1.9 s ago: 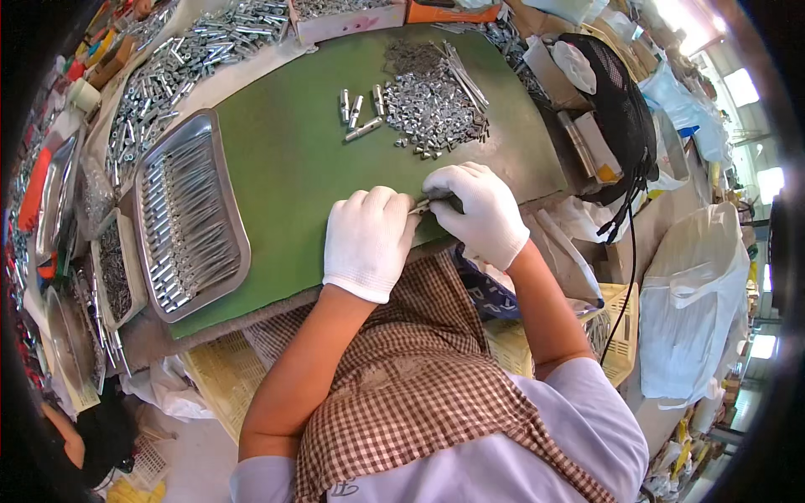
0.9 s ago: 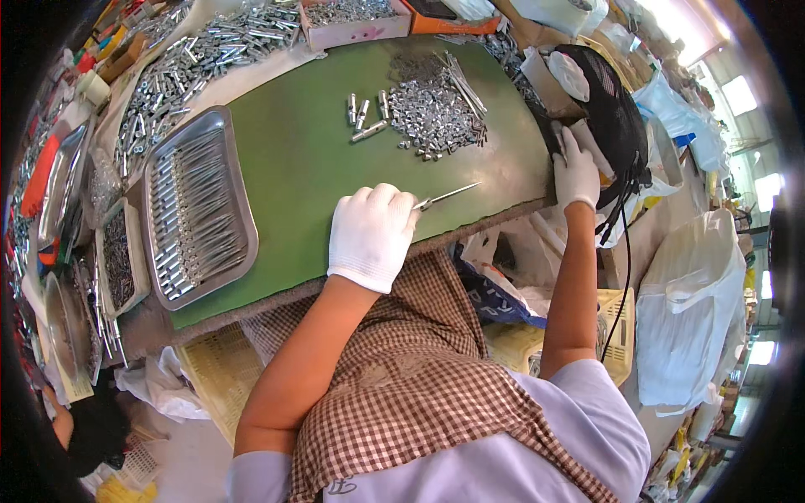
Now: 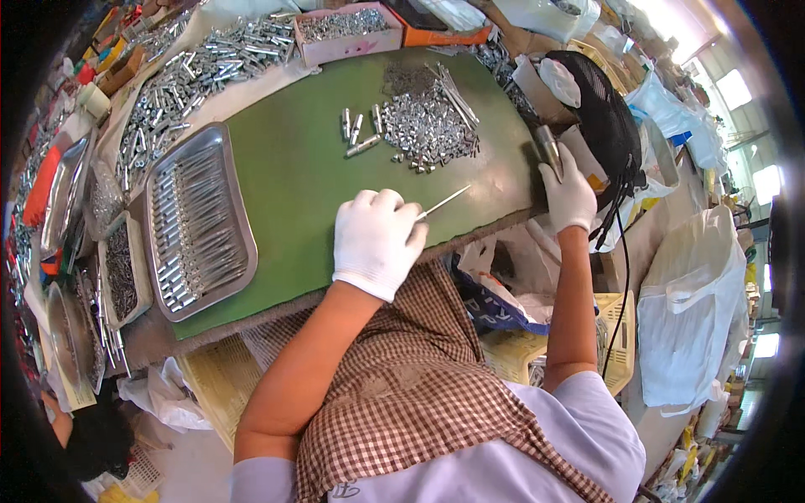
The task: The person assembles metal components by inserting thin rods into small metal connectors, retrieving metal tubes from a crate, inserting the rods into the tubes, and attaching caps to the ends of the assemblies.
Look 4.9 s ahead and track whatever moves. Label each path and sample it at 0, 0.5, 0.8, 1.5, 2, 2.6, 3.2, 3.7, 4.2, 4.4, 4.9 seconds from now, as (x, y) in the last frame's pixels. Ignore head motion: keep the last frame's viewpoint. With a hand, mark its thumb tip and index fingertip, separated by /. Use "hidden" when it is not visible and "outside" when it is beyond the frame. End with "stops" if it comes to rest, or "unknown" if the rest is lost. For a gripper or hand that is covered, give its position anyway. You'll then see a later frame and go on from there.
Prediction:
cylindrical steel tapping tool: (551, 153) (559, 158) (559, 158) (559, 158) (559, 158) (559, 158) (559, 158) (559, 158) (559, 158) (559, 158) (506, 178)
metal rod and connector assembly: (425, 214) (276, 193) (174, 240) hidden hidden hidden hidden hidden hidden hidden hidden
cylindrical metal connector: (362, 146) (362, 146) (362, 146) (364, 143) (401, 218) (408, 220) (406, 222) (407, 220) (402, 223) (400, 223) (408, 221)
thin metal rod: hidden hidden (468, 105) (431, 192) (436, 206) (436, 209) (441, 204) (423, 213) (446, 199) (455, 193) (440, 203)
left hand: (415, 224)/(413, 216) (274, 202)/(268, 194) (171, 241)/(172, 235) (355, 157)/(349, 145) (390, 235)/(388, 216) (394, 233)/(392, 226) stops
right hand: (544, 169)/(561, 150) (474, 108)/(480, 105) (476, 101)/(483, 99) (461, 194)/(452, 185) (463, 204)/(458, 199) (462, 204)/(458, 197) (479, 153)/(479, 149) (436, 205)/(441, 195) (420, 224)/(421, 216) (431, 231)/(427, 215) (501, 205)/(516, 159)

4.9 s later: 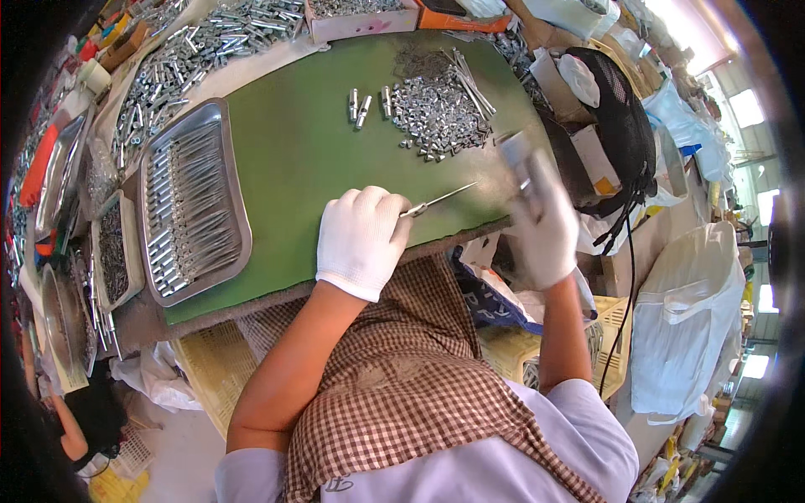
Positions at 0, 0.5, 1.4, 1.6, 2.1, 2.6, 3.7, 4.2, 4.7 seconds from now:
cylindrical steel tapping tool: (523, 174) (495, 197) (576, 156) stops
cylindrical metal connector: (416, 210) (416, 207) (165, 177) hidden hidden hidden hidden hidden hidden
cylindrical metal connector: (353, 106) (353, 106) (353, 106) (353, 106) (353, 106) (379, 107) (411, 206) stops
thin metal rod: hidden hidden (488, 92) (503, 82) (451, 171) (430, 197) (431, 198) (445, 194) (430, 199)
left hand: (401, 220)/(399, 214) (402, 220)/(400, 212) (174, 182)/(171, 173) (169, 218)/(167, 211) (313, 130)/(311, 123) (367, 119)/(364, 107) (394, 219)/(396, 210) stops
right hand: (513, 200)/(533, 155) (483, 227)/(509, 174) (499, 103)/(506, 100) (521, 99)/(523, 99) (445, 179)/(447, 167) (450, 200)/(443, 191) (449, 196)/(444, 191) (478, 168)/(479, 159) (449, 189)/(446, 182)

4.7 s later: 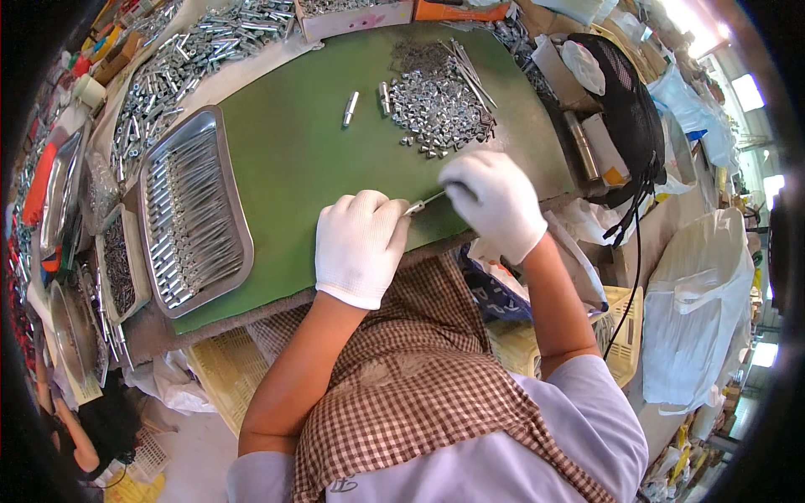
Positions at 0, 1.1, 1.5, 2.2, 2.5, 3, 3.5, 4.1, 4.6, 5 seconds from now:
cylindrical steel tapping tool: (581, 146) (567, 136) (474, 210) (582, 153) stops
cylindrical metal connector: (414, 209) (415, 208) (416, 204) (425, 204) (438, 200) hidden hidden hidden hidden hidden
thin metal rod: (434, 197) (451, 189) (437, 194) (461, 193) (462, 193) hidden hidden hidden hidden hidden
thin metal rod: hidden hidden hidden hidden hidden (503, 121) (507, 149) (505, 154) (428, 124) (182, 192)
left hand: (400, 221)/(401, 212) (403, 220)/(403, 211) (400, 219)/(401, 209) (415, 209)/(410, 199) (425, 211)/(421, 207) (182, 213)/(178, 205) (165, 228)/(169, 217) (164, 240)/(168, 229) (161, 231)/(159, 215) (170, 223)/(170, 213)
right hand: (453, 186)/(449, 179) (567, 147)/(578, 122) (461, 236)/(489, 175) (519, 105)/(517, 100) (480, 89)/(491, 88) (524, 147)/(520, 134) (517, 149)/(514, 136) (516, 150)/(515, 138) (463, 152)/(445, 137) (202, 207)/(201, 203)

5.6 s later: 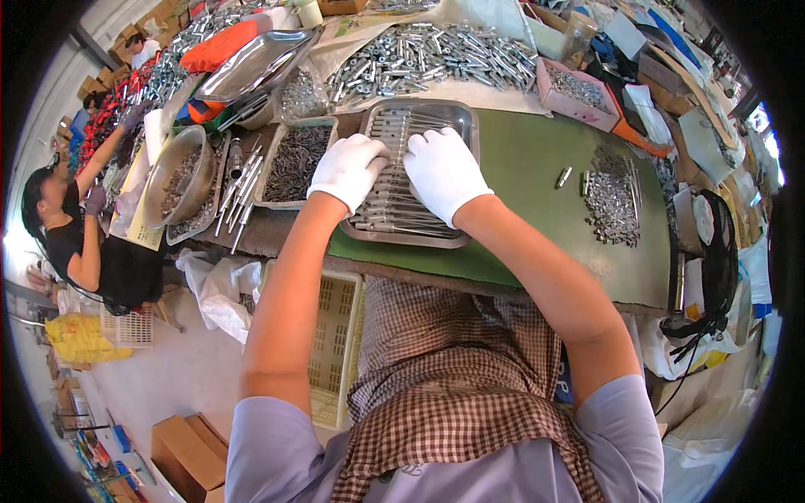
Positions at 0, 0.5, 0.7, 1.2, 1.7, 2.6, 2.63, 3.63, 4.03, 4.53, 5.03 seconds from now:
cylindrical steel tapping tool: (679, 283) (679, 283) (679, 283) (679, 283) (679, 283) (679, 283) (679, 283) (684, 268) (608, 286) (619, 284) (691, 282)
cylindrical metal connector: (563, 177) (563, 177) (563, 177) (579, 263) (582, 268) (585, 270) (585, 270) (583, 269) (582, 269) (585, 269) (591, 272)
thin metal rod: (472, 181) (513, 210) (580, 254) (598, 274) (594, 273) (605, 272) (605, 272) (604, 270) (611, 270) (596, 269) (605, 276)
left hand: (382, 163)/(381, 157) (452, 149)/(457, 142) (556, 175)/(546, 167) (563, 271)/(564, 257) (562, 276)/(564, 265) (565, 274)/(567, 268) (565, 274)/(567, 268) (565, 273)/(566, 267) (566, 274)/(566, 269) (566, 274)/(567, 268) (577, 277)/(582, 272)
right hand: (419, 171)/(419, 171) (532, 223)/(526, 207) (602, 270)/(598, 257) (612, 285)/(613, 278) (608, 280)/(610, 273) (635, 248)/(637, 243) (635, 248)/(637, 244) (655, 277)/(668, 261) (602, 305)/(625, 268) (606, 303)/(635, 273) (652, 202)/(651, 200)

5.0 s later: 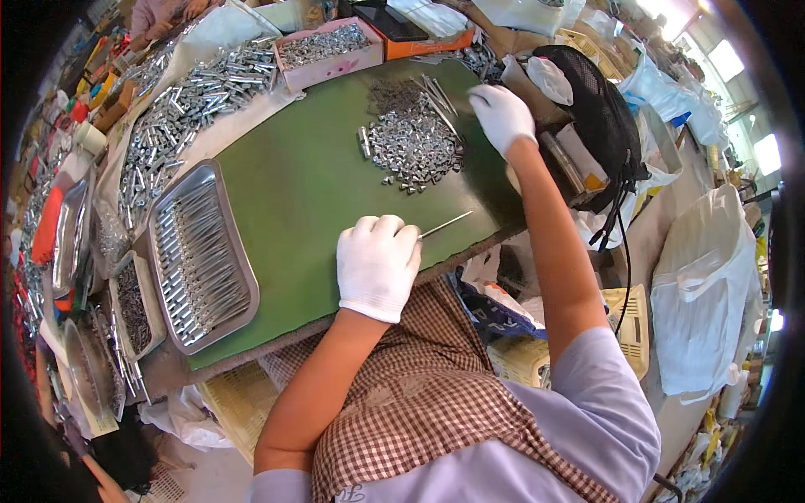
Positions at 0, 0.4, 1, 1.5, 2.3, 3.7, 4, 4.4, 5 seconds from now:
cylindrical steel tapping tool: (562, 161) (562, 161) (562, 161) (562, 161) (562, 161) (562, 161) (562, 161) (562, 161) (456, 241)
cylindrical metal connector: (418, 238) (264, 239) hidden hidden hidden hidden hidden hidden hidden
cylindrical metal connector: (365, 142) (365, 142) (365, 142) (359, 138) (411, 238) stops
thin metal rod: hidden (460, 87) (465, 164) (464, 162) (433, 227) (423, 233) (432, 227) (445, 220) (444, 220)
left hand: (413, 246)/(414, 239) (267, 250)/(262, 241) (215, 218)/(221, 206) (361, 146)/(348, 133) (398, 252)/(396, 241) stops
right hand: (474, 100)/(474, 98) (463, 92)/(475, 89) (483, 175)/(480, 158) (478, 177)/(475, 162) (454, 222)/(448, 216) (430, 236)/(430, 228) (434, 246)/(426, 234) (511, 187)/(512, 162) (468, 256)/(473, 201)

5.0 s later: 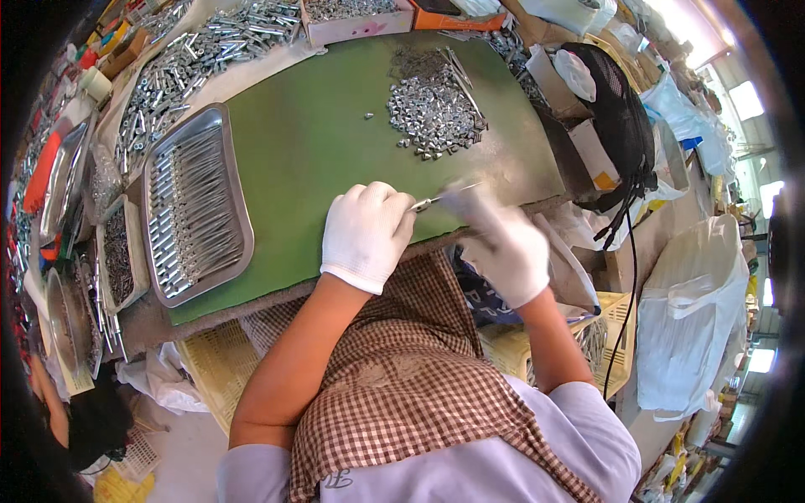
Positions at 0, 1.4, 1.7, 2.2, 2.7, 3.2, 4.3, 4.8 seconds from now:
cylindrical steel tapping tool: (468, 211) (559, 134) (571, 142) stops
cylindrical metal connector: (421, 205) (443, 205) hidden hidden hidden hidden hidden hidden
thin metal rod: (455, 191) (467, 206) hidden hidden hidden hidden hidden hidden
bunch of metal tubes: hidden hidden hidden hidden hidden (556, 367) (522, 341) (458, 325)
left hand: (405, 214)/(407, 208) (432, 206)/(425, 206) (237, 162)/(234, 156) (171, 188)/(165, 178) (149, 160)/(145, 150) (290, 317)/(288, 302) (502, 332)/(496, 305) (474, 315)/(484, 303)
right hand: (474, 231)/(488, 175) (544, 142)/(553, 121) (526, 148)/(526, 138) (531, 191)/(534, 181) (590, 326)/(592, 323) (546, 372)/(555, 362) (517, 354)/(516, 345) (522, 333)/(525, 319)

